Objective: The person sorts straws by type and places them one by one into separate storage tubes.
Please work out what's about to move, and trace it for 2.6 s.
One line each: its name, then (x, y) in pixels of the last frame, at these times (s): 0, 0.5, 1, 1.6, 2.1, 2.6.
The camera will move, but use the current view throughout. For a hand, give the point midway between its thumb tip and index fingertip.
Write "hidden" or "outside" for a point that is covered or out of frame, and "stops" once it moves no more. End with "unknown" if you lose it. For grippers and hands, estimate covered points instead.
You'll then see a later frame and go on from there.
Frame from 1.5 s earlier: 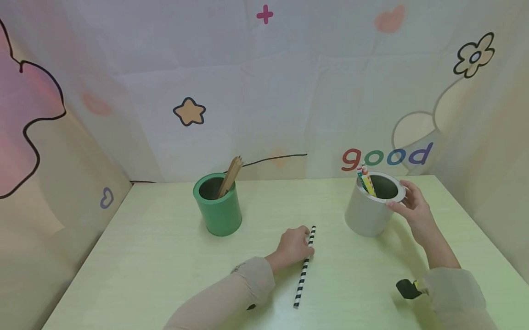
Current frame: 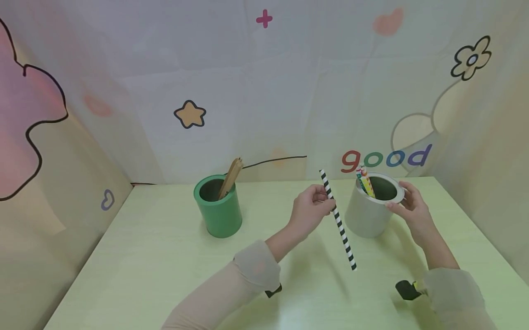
black and white striped straw: (338, 220) (349, 180) (346, 169) (353, 172) (367, 184) (366, 185)
left hand: (331, 195) (334, 167) (332, 160) (342, 161) (353, 173) (352, 177)

